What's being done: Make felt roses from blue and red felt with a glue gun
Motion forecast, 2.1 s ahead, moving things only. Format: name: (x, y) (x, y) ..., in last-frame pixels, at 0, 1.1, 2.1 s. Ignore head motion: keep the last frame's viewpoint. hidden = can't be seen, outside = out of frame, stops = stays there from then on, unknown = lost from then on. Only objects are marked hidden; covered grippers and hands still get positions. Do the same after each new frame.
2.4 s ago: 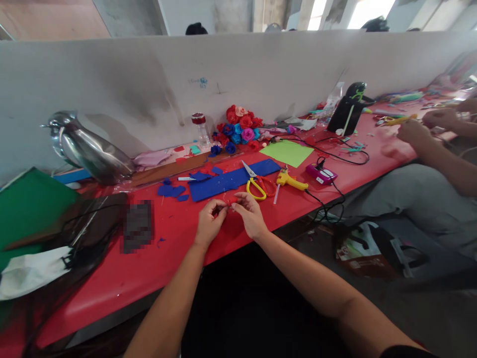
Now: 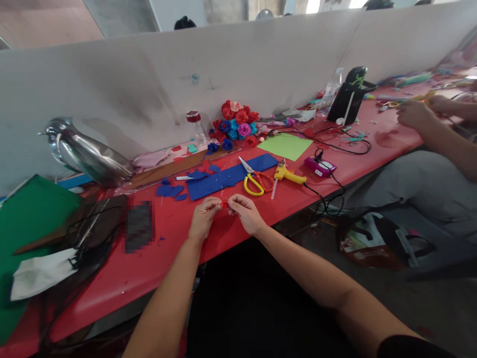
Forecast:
small red felt rose piece: (225, 205) (228, 200) (224, 190)

